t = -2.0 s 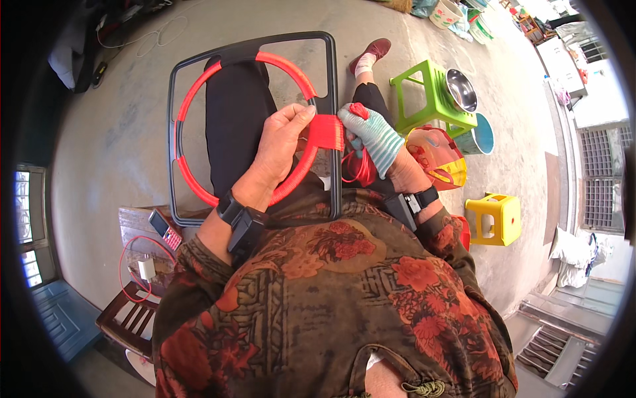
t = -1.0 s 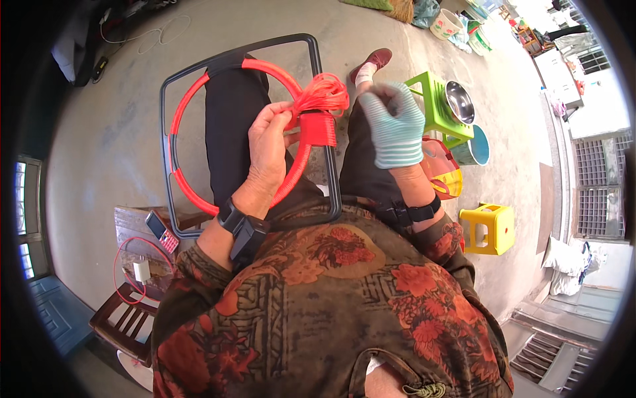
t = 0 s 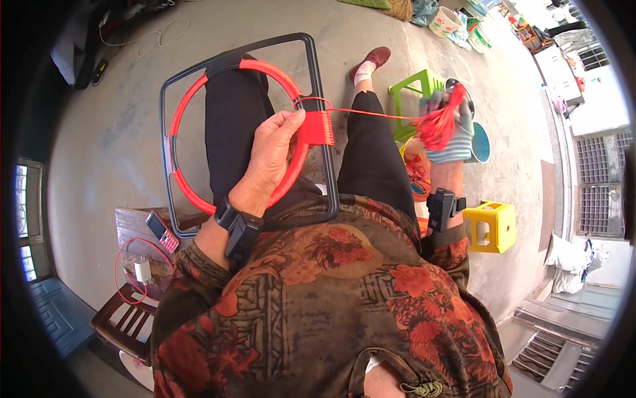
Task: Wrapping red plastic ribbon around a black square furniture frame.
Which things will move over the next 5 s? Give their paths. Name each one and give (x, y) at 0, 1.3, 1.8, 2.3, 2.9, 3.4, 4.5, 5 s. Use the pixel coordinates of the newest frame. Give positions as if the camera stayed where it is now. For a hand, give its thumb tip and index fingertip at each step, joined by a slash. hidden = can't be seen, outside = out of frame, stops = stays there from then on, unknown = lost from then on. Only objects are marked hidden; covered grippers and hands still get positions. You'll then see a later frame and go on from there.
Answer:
bundle of red plastic ribbon: (440, 121) (456, 147) (281, 118) (351, 104) (430, 140) (382, 136) (305, 95) (269, 106)
left hand: (299, 112)/(303, 120) (298, 115)/(306, 118) (290, 116)/(291, 108) (291, 107)/(290, 102) (297, 108)/(303, 112) (291, 105)/(299, 111) (288, 106)/(291, 100) (295, 118)/(300, 113)
right hand: (464, 98)/(448, 91) (462, 132)/(455, 122) (332, 102)/(343, 76) (355, 111)/(361, 102) (431, 118)/(423, 111) (389, 103)/(381, 119) (324, 96)/(316, 74) (320, 122)/(313, 118)

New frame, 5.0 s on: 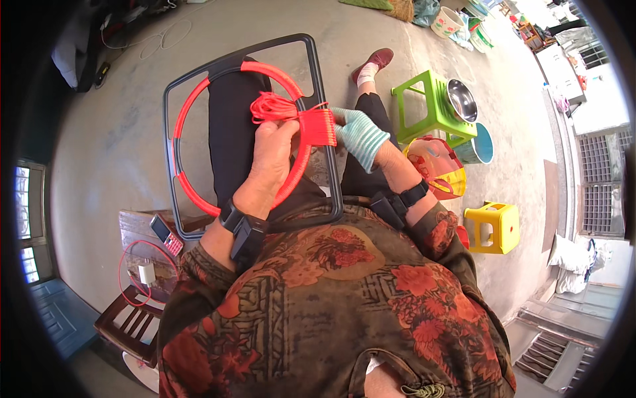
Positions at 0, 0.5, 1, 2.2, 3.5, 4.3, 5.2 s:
bundle of red plastic ribbon: (273, 108) (460, 119) (369, 125) (342, 160) (473, 134) (376, 128) (324, 88)
left hand: (299, 121)/(305, 115) (298, 109)/(304, 105) (301, 112)/(304, 111) (305, 124)/(311, 120) (289, 107)/(302, 113) (298, 106)/(308, 111) (287, 98)/(297, 97)
right hand: (324, 125)/(317, 121) (484, 107)/(469, 97) (353, 103)/(349, 112) (322, 138)/(320, 111) (475, 135)/(471, 131) (393, 92)/(385, 105) (344, 87)/(338, 70)

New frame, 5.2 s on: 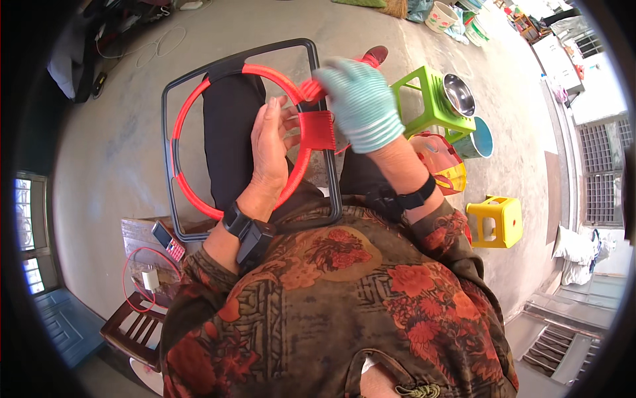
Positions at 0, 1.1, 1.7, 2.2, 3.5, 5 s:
bundle of red plastic ribbon: (316, 89) (443, 106) (363, 129) (351, 134) (342, 173) (356, 137)
left hand: (280, 101)/(290, 99) (288, 110)/(293, 106) (289, 111)/(294, 109) (294, 112)/(298, 113) (300, 125)/(306, 120) (286, 106)/(291, 108)
right hand: (336, 87)/(329, 71) (462, 91)/(449, 87) (343, 107)/(339, 104) (361, 77)/(358, 94) (318, 154)/(313, 126) (352, 100)/(334, 110)

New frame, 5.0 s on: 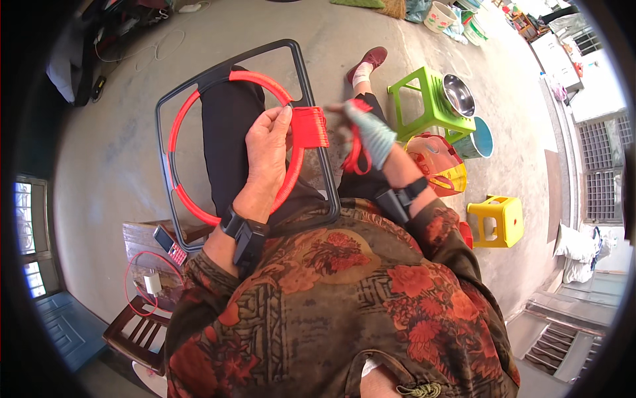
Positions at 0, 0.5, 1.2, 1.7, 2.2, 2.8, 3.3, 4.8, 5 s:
bundle of red plastic ribbon: (357, 139) (379, 126) (357, 128) (351, 134) (355, 119) (350, 130) (357, 140) (396, 163) (397, 155)
left hand: (287, 110)/(292, 111) (290, 109)/(293, 111) (289, 109)/(292, 112) (286, 107)/(289, 111) (301, 109)/(313, 112) (322, 129)/(331, 128) (305, 129)/(299, 120) (326, 152)/(328, 152) (290, 127)/(300, 128)
right hand: (352, 103)/(335, 112) (369, 99)/(368, 104) (354, 99)/(341, 97) (340, 102)/(335, 119) (373, 73)/(366, 84) (325, 102)/(331, 115) (330, 113)/(336, 125) (391, 147)/(389, 143) (385, 136)/(386, 136)

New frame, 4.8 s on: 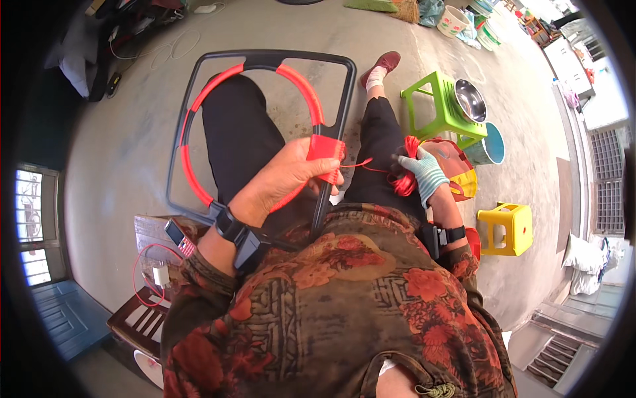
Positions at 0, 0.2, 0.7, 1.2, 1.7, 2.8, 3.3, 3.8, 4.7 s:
black square frame with red-wrapped ring: (257, 142) (248, 142) (245, 143) (250, 144) (248, 152) (246, 146) (245, 147) stops
bundle of red plastic ribbon: (406, 167) (407, 159) (332, 75) (339, 78) (339, 87) (276, 121) (426, 125) (416, 159) (385, 154)
left hand: (336, 154)/(338, 154) (303, 129)/(312, 130) (292, 125)/(293, 120) (287, 122)/(295, 125) (301, 139)/(309, 146) (290, 128)/(301, 127) (297, 133)/(306, 137) (301, 134)/(308, 134) (298, 132)/(306, 131)
right hand: (401, 151)/(401, 147) (396, 140)/(397, 140) (314, 58)/(320, 62) (322, 59)/(327, 63) (321, 73)/(329, 76) (322, 146)/(317, 132) (464, 121)/(444, 108) (422, 129)/(410, 122) (376, 128)/(371, 138)

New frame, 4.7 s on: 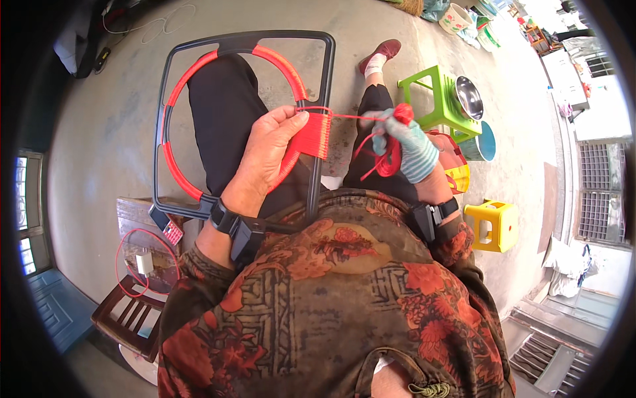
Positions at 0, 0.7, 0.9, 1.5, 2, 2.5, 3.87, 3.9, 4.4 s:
bundle of red plastic ribbon: (394, 142) (408, 135) (366, 176) (292, 97) (350, 113) (425, 148) (375, 67) (357, 63) (277, 84)
left hand: (304, 112)/(312, 112) (302, 104)/(309, 110) (298, 106)/(306, 109) (281, 102)/(286, 101) (283, 100)/(288, 103) (298, 103)/(304, 108) (298, 90)/(313, 94) (297, 89)/(312, 92) (289, 109)/(294, 99)
right hand: (387, 115)/(380, 125) (400, 108)/(395, 105) (359, 168)/(355, 159) (394, 72)/(363, 72) (362, 116)/(364, 102) (436, 123)/(425, 118) (377, 81)/(378, 66) (367, 80)/(364, 65) (349, 104)/(341, 105)

